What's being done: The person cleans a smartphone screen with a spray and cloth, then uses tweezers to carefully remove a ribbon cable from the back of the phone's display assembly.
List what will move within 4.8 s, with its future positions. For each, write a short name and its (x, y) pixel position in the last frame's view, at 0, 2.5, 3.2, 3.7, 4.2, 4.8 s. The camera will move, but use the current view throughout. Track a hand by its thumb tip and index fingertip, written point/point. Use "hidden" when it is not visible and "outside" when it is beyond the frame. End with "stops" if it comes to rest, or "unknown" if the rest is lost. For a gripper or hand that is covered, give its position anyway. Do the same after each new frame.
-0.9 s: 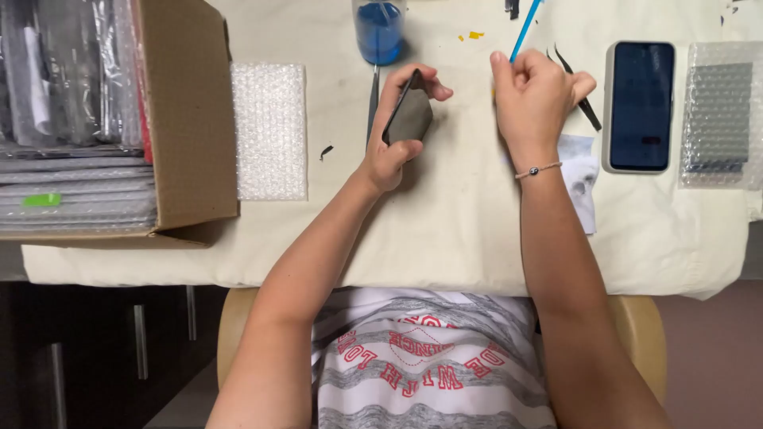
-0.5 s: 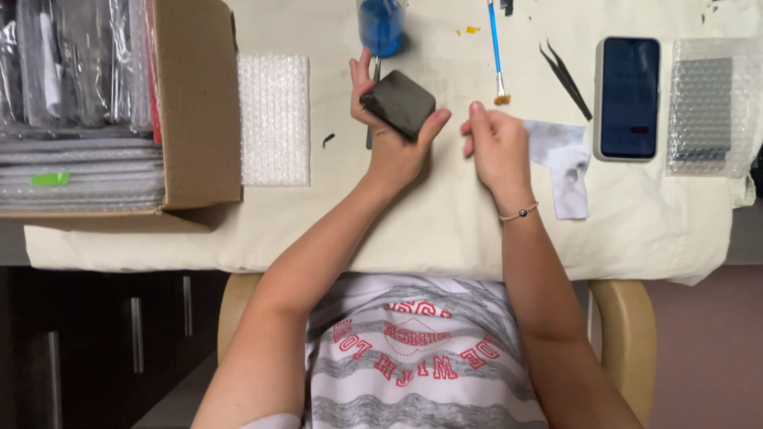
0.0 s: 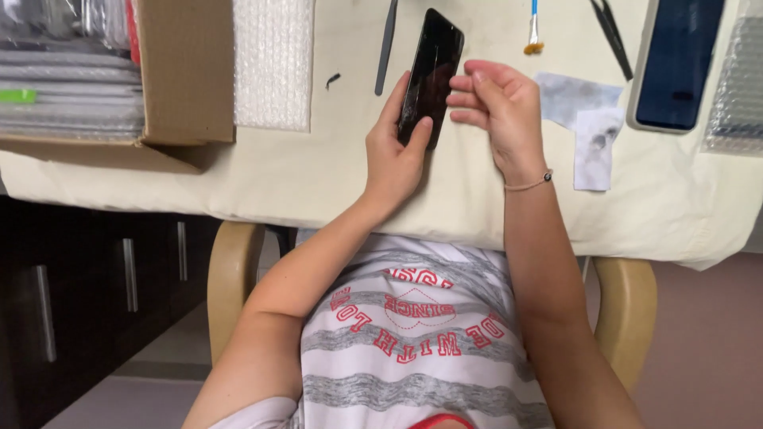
cracked black phone display: (432, 76) (461, 66) stops
spray bottle of blue liquid: hidden hidden (502, 162) (501, 153) (551, 109) (595, 23)
white cloth with dark stains: (596, 149) outside hidden hidden outside outside
left hand: (425, 119)/(407, 73) outside (435, 135)/(429, 19) (436, 134)/(414, 16) (435, 137)/(416, 7) (435, 138)/(434, 23)

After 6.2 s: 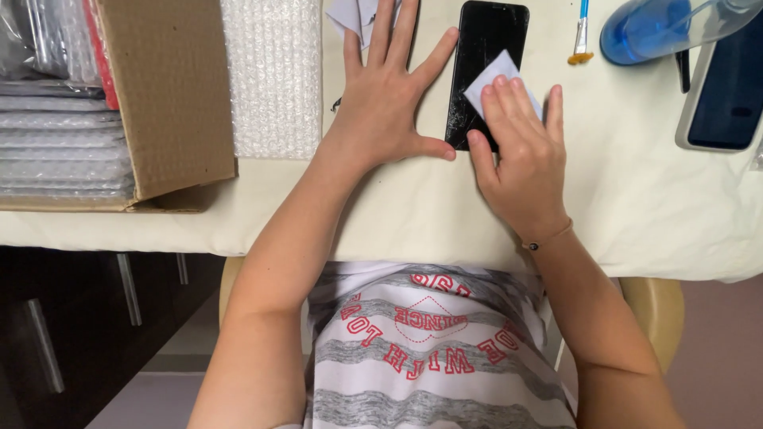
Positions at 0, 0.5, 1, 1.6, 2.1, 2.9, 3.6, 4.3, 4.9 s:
pale blue cleaning cloth: (498, 83) (511, 0) (479, 50) (479, 15) (476, 67) (472, 131) (483, 29) (475, 23) (473, 34)
left hand: (458, 159)/(456, 29) (454, 165)/(457, 34) (453, 136)/(450, 24) (456, 158)/(441, 19) (455, 161)/(439, 19) (449, 162)/(453, 26) (448, 164)/(449, 29) (448, 162)/(431, 16) (450, 160)/(432, 10)
right hand: (476, 127)/(485, 85) (468, 76)/(498, 16) (454, 121)/(470, 48) (466, 103)/(466, 23) (475, 143)/(463, 72) (466, 198)/(447, 137) (496, 48)/(483, 30) (508, 49)/(470, 28) (503, 49)/(465, 30)

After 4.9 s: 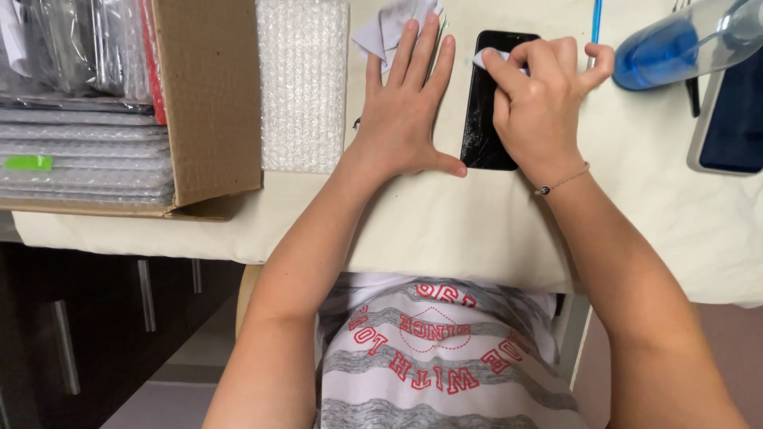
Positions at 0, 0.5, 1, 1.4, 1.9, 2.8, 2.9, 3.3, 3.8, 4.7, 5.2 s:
pale blue cleaning cloth: (491, 57) (483, 60) (494, 78) (487, 102) (490, 106) (482, 140) (486, 140) (484, 142) (486, 161) (506, 161) (518, 152)
left hand: (466, 176)/(452, 35) (465, 174)/(452, 36) (465, 173)/(468, 45) (468, 173)/(465, 41) (468, 172)/(464, 43) (472, 172)/(477, 52) (471, 175)/(477, 52) (466, 174)/(475, 53) (467, 173)/(476, 52) (466, 137)/(476, 53) (465, 137)/(475, 53)
right hand: (519, 71)/(484, 54) (514, 81)/(477, 63) (515, 96)/(480, 78) (512, 112)/(476, 97) (513, 121)/(478, 107) (499, 147)/(468, 139) (504, 149)/(471, 142) (499, 151)/(470, 145) (489, 161)/(466, 161) (519, 168)/(486, 159) (531, 160)/(501, 152)

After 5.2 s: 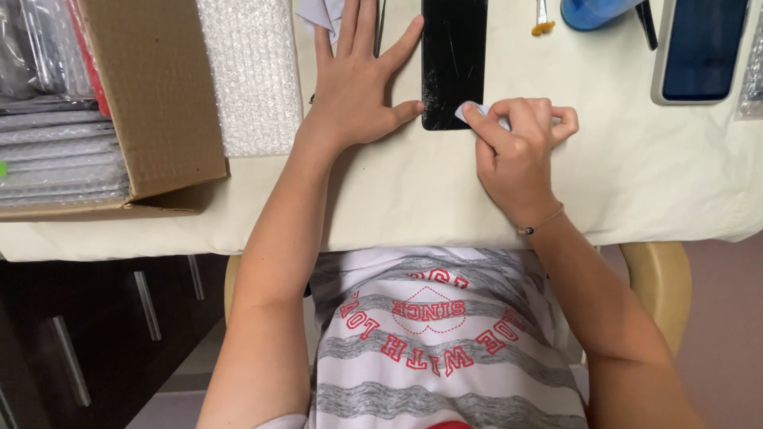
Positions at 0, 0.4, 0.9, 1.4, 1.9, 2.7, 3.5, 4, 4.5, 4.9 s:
pale blue cleaning cloth: (477, 112) (504, 106) (490, 112) (477, 76) (478, 62) (477, 29) (468, 0) outside (441, 4) outside
left hand: (425, 106)/(422, 17) (424, 105)/(422, 17) (422, 108)/(420, 19) (421, 108)/(420, 19) (420, 107)/(421, 16) (422, 109)/(419, 17) (427, 112)/(423, 21) (424, 109)/(416, 16) (425, 112)/(418, 21) (431, 94)/(404, 26)
right hand: (491, 119)/(459, 115) (520, 112)/(484, 106) (504, 114)/(470, 111) (504, 100)/(465, 81) (501, 84)/(466, 63) (500, 61)/(477, 22) (486, 42)/(466, 11) (464, 13)/(428, 4) (468, 3)/outside (470, 12)/outside

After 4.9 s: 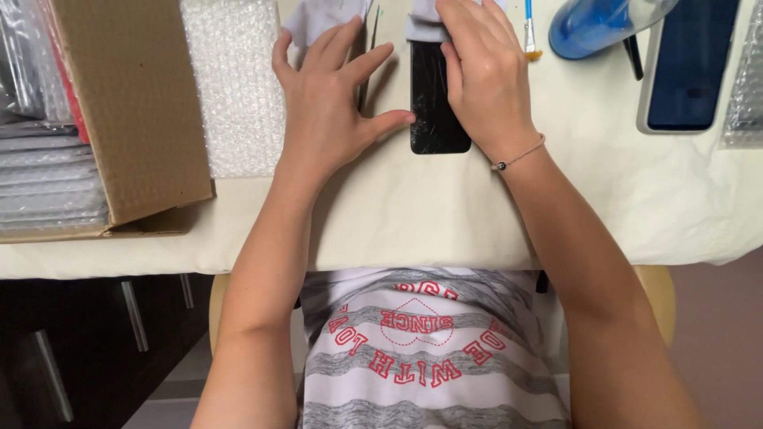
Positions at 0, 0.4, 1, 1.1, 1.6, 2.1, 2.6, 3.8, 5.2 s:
pale blue cleaning cloth: (429, 21) (448, 23) (449, 32) (433, 37) (440, 17) (447, 30) (440, 55) (441, 141) (433, 4)
left hand: (420, 115)/(393, 48) (419, 40)/(428, 18) (396, 42)/(412, 42) (418, 55)/(412, 45) unknown
right hand: (458, 35)/(439, 7) (468, 29)/(449, 19) (450, 52)/(449, 34) (455, 40)/(450, 36) (469, 13)/(482, 14) (482, 29)/(460, 29) (475, 42)/(457, 49) (471, 115)/(457, 120) outside

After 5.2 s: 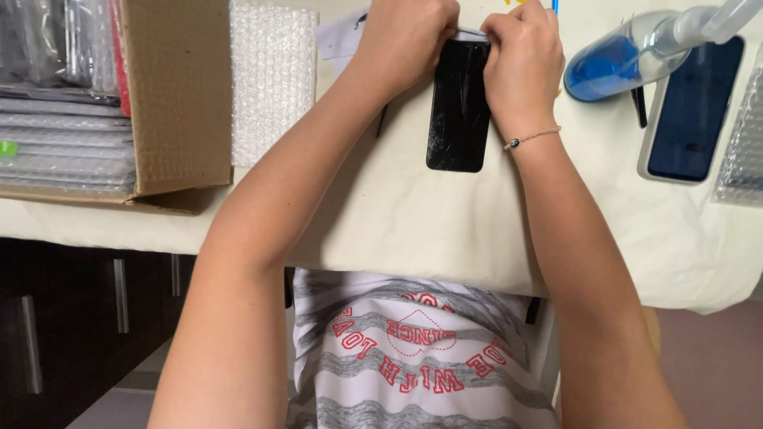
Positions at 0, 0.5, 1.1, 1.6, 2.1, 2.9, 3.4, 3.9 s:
cracked black phone display: (460, 102) (460, 102) (460, 102) (460, 102) (461, 158) (534, 103) (574, 98) (502, 132)
pale blue cleaning cloth: (470, 36) (500, 81) stops
white bubble wrap pouch: (272, 83) (272, 83) (272, 83) (272, 83) (272, 83) (317, 70) (371, 113) (369, 140)
right hand: (501, 27)/(486, 34) (427, 83)/(441, 1) (470, 139)/(473, 110) (583, 153)/(614, 119) (520, 145)/(542, 111) (597, 115)/(603, 89) (642, 128)/(659, 106) (561, 138)/(571, 118)

